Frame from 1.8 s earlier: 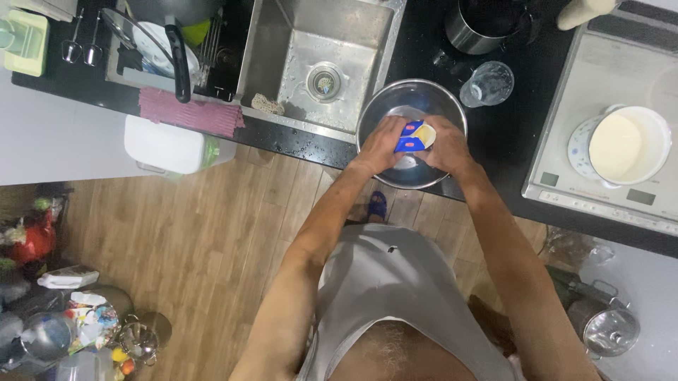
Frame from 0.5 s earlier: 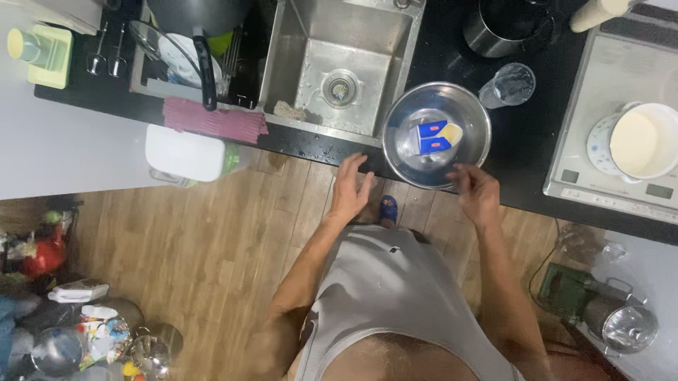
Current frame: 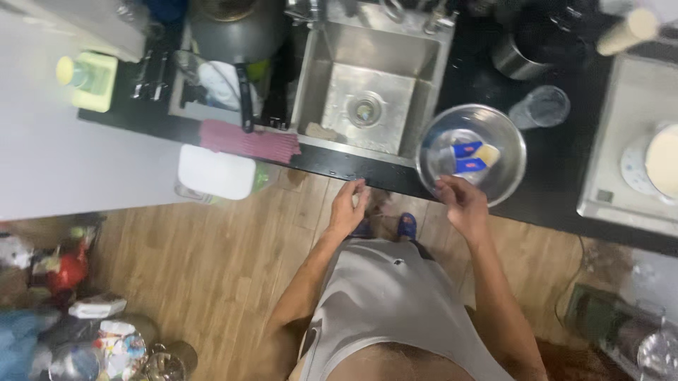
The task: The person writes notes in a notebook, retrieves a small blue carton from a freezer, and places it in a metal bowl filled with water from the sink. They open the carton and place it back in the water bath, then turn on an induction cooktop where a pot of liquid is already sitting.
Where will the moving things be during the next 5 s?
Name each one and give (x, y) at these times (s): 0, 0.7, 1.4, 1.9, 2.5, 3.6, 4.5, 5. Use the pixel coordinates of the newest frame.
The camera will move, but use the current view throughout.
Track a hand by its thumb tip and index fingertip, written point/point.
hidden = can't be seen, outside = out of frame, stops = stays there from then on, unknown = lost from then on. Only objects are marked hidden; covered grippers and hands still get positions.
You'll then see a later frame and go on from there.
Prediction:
left hand: (366, 192)/(362, 179) (345, 101)/(335, 87) (308, 38)/(304, 8) (313, 49)/(310, 23) (346, 58)/(344, 51) (351, 108)/(350, 92) (364, 136)/(364, 113) (496, 294)/(508, 280)
right hand: (447, 189)/(442, 181) (401, 122)/(398, 115) (369, 48)/(368, 52) (366, 56)/(363, 55) (374, 85)/(378, 74) (367, 128)/(377, 100) (364, 195)/(371, 173) (464, 295)/(472, 283)

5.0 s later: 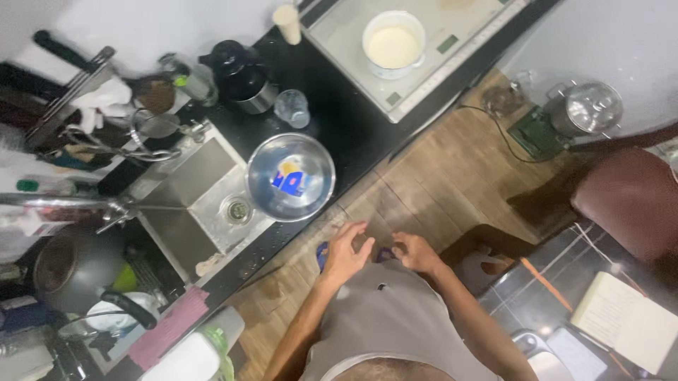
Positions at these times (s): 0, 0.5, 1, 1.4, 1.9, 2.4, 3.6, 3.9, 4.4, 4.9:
left hand: (371, 240)/(366, 223) (402, 190)/(396, 174) (405, 162)/(392, 142) (412, 156)/(389, 142) (429, 153)/(391, 143) stops
right hand: (395, 250)/(393, 236) (447, 200)/(445, 191) (488, 112)/(484, 116) (525, 42)/(506, 64) (551, 2)/(517, 28) (556, 2)/(521, 19) (552, 4)/(516, 18) (554, 2)/(520, 17) (552, 0)/(521, 19) (534, 29)/(500, 49)

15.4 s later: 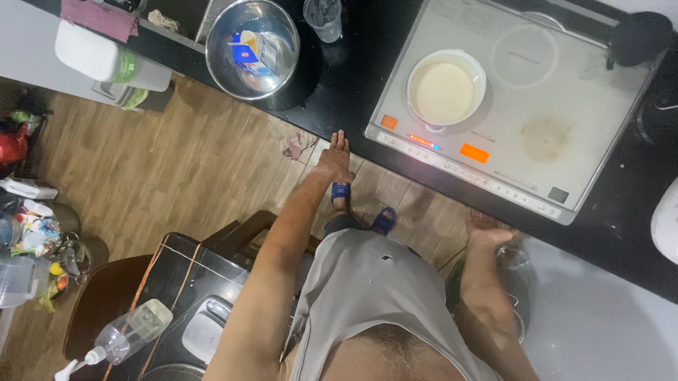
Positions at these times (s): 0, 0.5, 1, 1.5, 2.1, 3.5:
right hand: (523, 224)/(492, 200) (521, 223)/(500, 197) (524, 227)/(495, 204) (532, 221)/(506, 193) (529, 233)/(499, 199) (530, 226)/(492, 201)

